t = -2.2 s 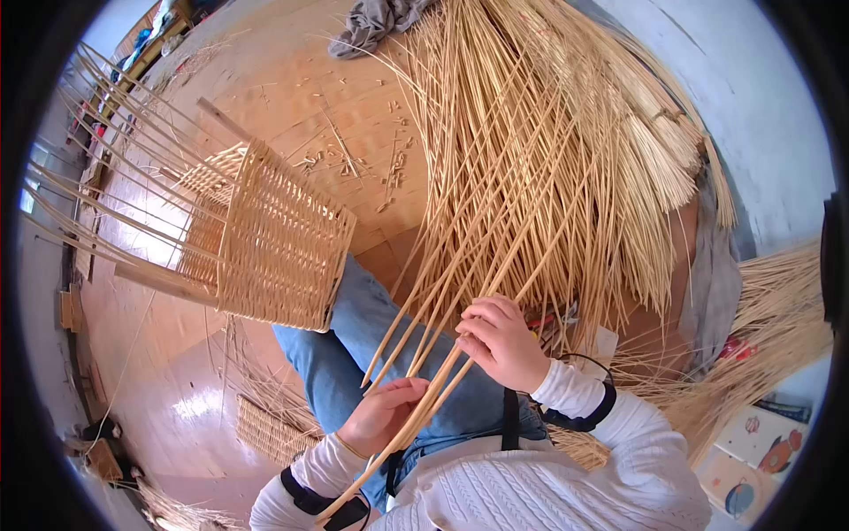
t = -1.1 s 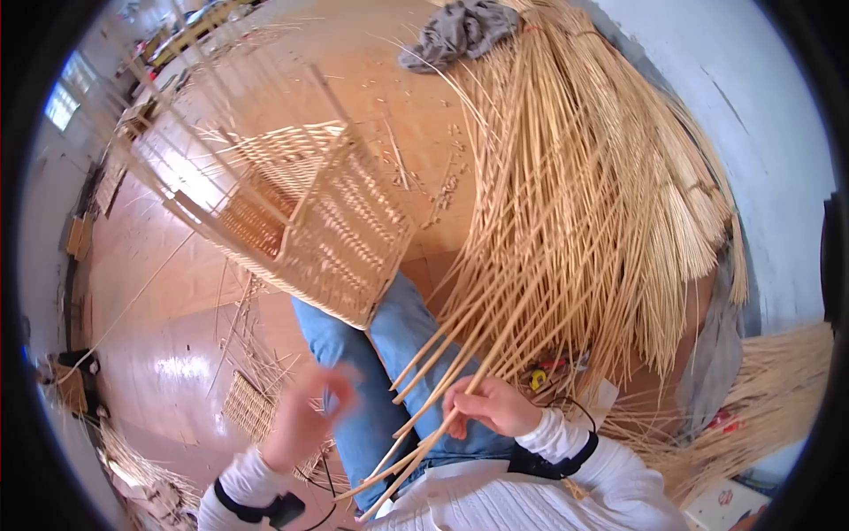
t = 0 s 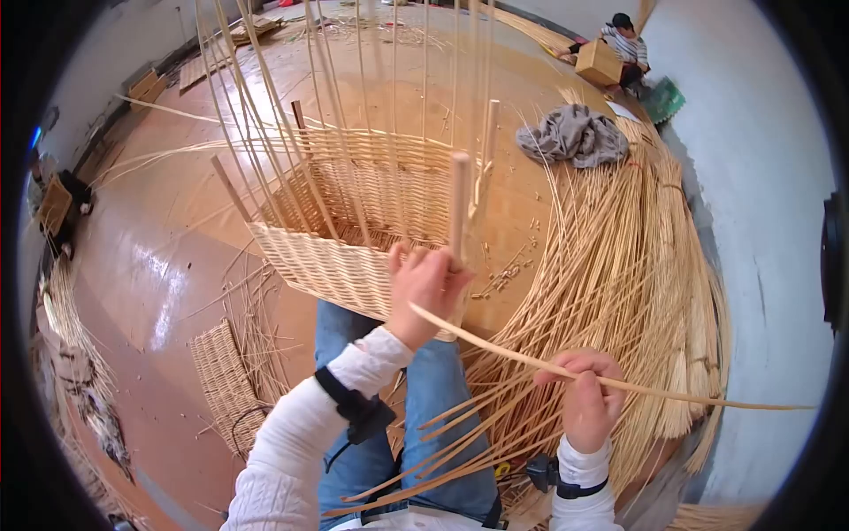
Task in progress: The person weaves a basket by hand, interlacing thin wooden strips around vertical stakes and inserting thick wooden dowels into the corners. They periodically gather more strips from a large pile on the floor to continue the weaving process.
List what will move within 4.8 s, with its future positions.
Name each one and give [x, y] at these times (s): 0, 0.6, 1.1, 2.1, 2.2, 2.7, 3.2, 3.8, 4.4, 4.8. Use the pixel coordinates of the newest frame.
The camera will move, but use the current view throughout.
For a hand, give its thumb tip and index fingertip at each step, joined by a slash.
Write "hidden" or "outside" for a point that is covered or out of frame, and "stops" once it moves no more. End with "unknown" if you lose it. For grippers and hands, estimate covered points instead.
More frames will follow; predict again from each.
woven wicker basket: [371, 228] [373, 226] [379, 236] [379, 236] [376, 243] [382, 256] [377, 257] [378, 250] [370, 251] [366, 258]
thin wicker strip: [597, 380] [533, 312] [537, 310] [505, 148] [531, 205] [537, 294] [541, 288] [454, 322] [266, 241] [275, 222]
left hand: [471, 276]/[454, 271] [475, 284]/[469, 256] [446, 261]/[436, 241] [438, 241]/[417, 252] [430, 254]/[410, 261] [416, 277]/[418, 278] [455, 321]/[453, 286] [458, 315]/[460, 290] [377, 294]/[358, 265] [324, 254]/[319, 252]
right hand: [587, 373]/[570, 366] [501, 301]/[493, 293] [509, 299]/[499, 290] [497, 111]/[502, 105] [554, 190]/[546, 184] [543, 280]/[527, 283] [539, 275]/[525, 273] [420, 330]/[438, 340] [416, 289]/[444, 258] [376, 301]/[396, 288]

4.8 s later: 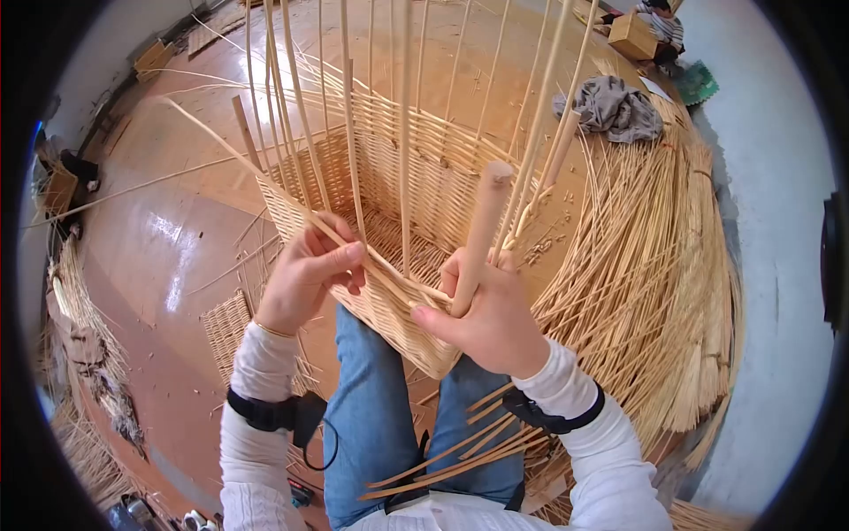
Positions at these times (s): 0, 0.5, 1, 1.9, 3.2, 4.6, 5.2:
woven wicker basket: [398, 232] [421, 218] [421, 238] [353, 271] [329, 277] [320, 281] [333, 269]
thin wicker strip: [292, 202] [365, 146] [486, 78] [507, 268] [435, 431] [486, 136] [392, 161]
left hand: [357, 243]/[350, 239] [443, 315]/[429, 270] [417, 311]/[425, 281] [215, 328]/[203, 308] [252, 330]/[251, 351] [325, 300]/[299, 285] [388, 281]/[364, 262]
right hand: [425, 306]/[451, 291] [399, 319]/[409, 307] [436, 311]/[432, 284] [338, 317]/[350, 313] [327, 460]/[310, 438] [417, 184]/[425, 165] [402, 178]/[394, 181]

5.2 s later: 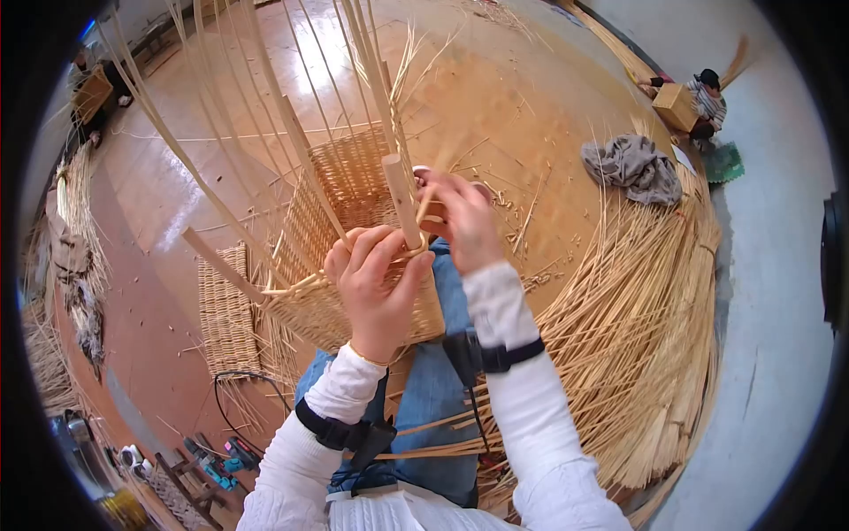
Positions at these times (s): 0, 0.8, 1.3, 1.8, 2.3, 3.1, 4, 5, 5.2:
woven wicker basket: [356, 242] [388, 241] [453, 205] [438, 202] stops
thin wicker strip: [444, 159] [538, 101] stops
thin wicker strip: hidden hidden hidden hidden hidden hidden hidden [571, 461] [621, 431]
small bunch of wicker strips: [471, 438] [471, 438] [493, 432] [512, 427] [519, 441] [513, 438] [521, 435] [494, 443] [486, 445]
left hand: [422, 259]/[407, 237] [354, 294]/[353, 272] [594, 284]/[582, 269] [527, 369]/[536, 343] [522, 437]/[513, 440] [472, 452]/[467, 444] [451, 479]/[435, 477] [439, 479]/[425, 483] [441, 396]/[434, 392]
right hand: [453, 176]/[444, 177] [575, 386]/[575, 379] [534, 399]/[541, 403] [541, 413]/[541, 410] [557, 444]/[551, 442] [592, 432]/[589, 431] [587, 390]/[582, 392] [547, 466]/[534, 467] [619, 425]/[606, 421]

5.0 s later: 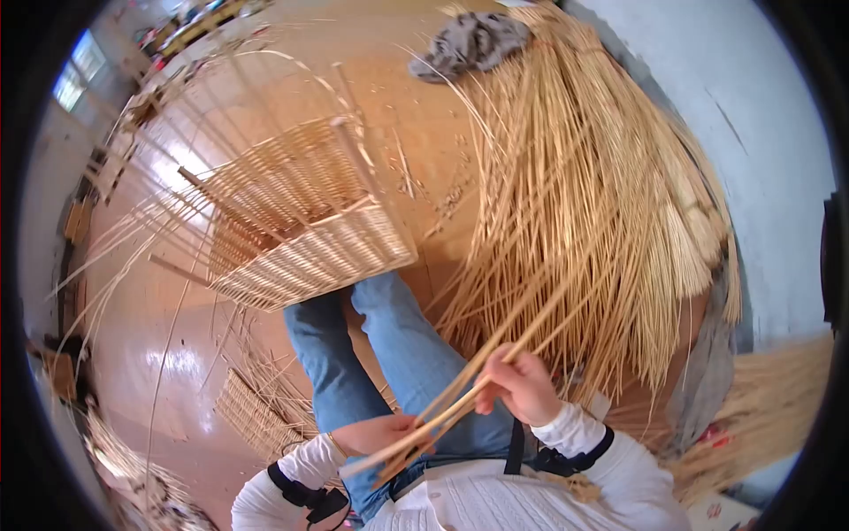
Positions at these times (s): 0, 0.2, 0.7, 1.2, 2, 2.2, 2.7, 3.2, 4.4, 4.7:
thin wicker strip: [524, 339] [503, 280] [393, 200] [375, 183] [406, 173] [333, 130] [329, 141] [411, 168] [477, 154] [454, 153]
left hand: [429, 433]/[430, 444] [371, 363]/[373, 363] [271, 256]/[258, 239] [268, 256]/[261, 242] [309, 221]/[294, 222] [308, 215]/[295, 225] [298, 213]/[289, 228] [306, 215]/[293, 225] [339, 207]/[336, 191] [368, 208]/[357, 194]
right hand: [495, 362]/[487, 370] [491, 277]/[480, 282] [384, 197]/[380, 202] [391, 179]/[387, 185] [380, 190]/[396, 175] [318, 164]/[293, 137] [331, 124]/[318, 117] [438, 169]/[390, 191] [380, 176]/[369, 186] [391, 176]/[383, 188]

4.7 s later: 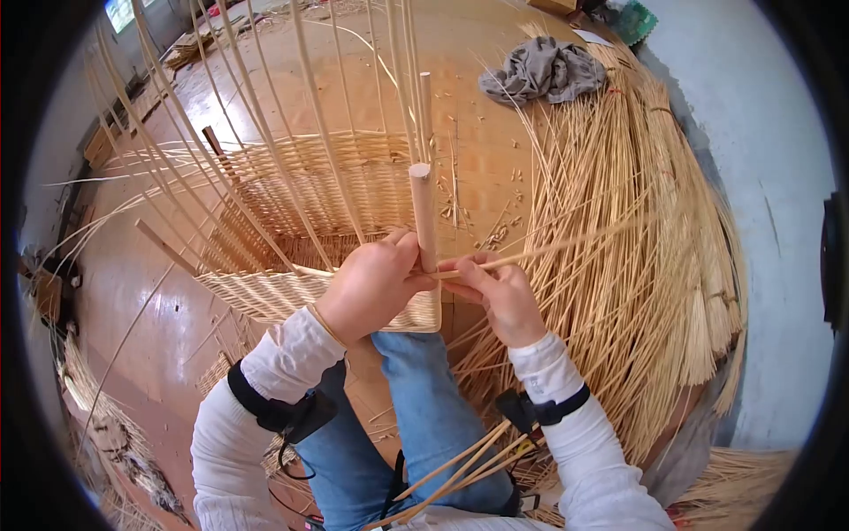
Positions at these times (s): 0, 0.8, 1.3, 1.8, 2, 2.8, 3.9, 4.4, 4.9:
woven wicker basket: [329, 239] [312, 248] [313, 288] [313, 290] [309, 288] [305, 294] [295, 304] [284, 310] [294, 303]
thin wicker strip: [550, 248] [402, 182] [461, 184] [225, 114] [263, 112] [487, 298] [189, 140] [480, 183] [451, 120]
left hand: [426, 283]/[416, 261] [266, 355]/[263, 324] [230, 420]/[227, 413] [213, 407]/[221, 411] [212, 409]/[218, 411] [196, 392]/[204, 408] [190, 384]/[203, 397] [184, 371]/[196, 397] [203, 414]/[200, 401]
right hand: [468, 258]/[451, 261] [255, 320]/[279, 336] [244, 379]/[248, 366] [118, 363]/[71, 332] [87, 342]/[64, 263] [202, 464]/[203, 458] [94, 339]/[48, 304] [255, 357]/[261, 321] [313, 240]/[299, 252]

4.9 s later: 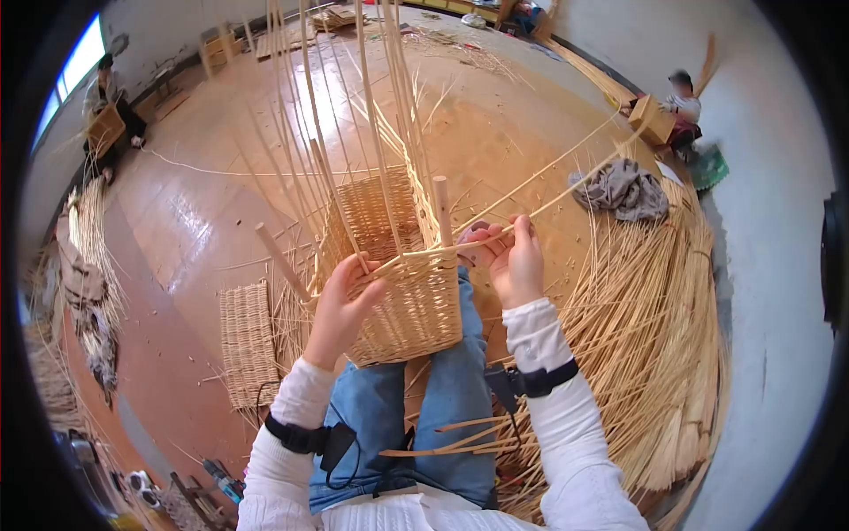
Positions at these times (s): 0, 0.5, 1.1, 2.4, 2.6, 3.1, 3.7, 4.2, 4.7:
woven wicker basket: [391, 268] [421, 270] [404, 260] [438, 235] stops
thin wicker strip: [557, 199] [596, 198] hidden [510, 137] stops
thin wicker strip: hidden hidden hidden [556, 371] [542, 354] [566, 325] [539, 289] [540, 281] [566, 271]
small bunch of wicker strips: [478, 441] [478, 441] [478, 441] [534, 421] [513, 425] [480, 425] stops
left hand: [380, 278]/[371, 270] [363, 248]/[372, 252] [373, 256]/[393, 278] [484, 418]/[484, 412] [467, 403]/[475, 391] [469, 297]/[484, 284] [440, 265]/[444, 251] [461, 254]/[446, 239] [459, 255]/[442, 243]
right hand: [529, 216]/[514, 219] [556, 215]/[543, 228] [525, 241]/[514, 230] [519, 399]/[514, 388] [515, 406]/[502, 402] [541, 308]/[525, 307] [526, 279]/[513, 275] [523, 276]/[512, 281] [541, 265]/[559, 257]

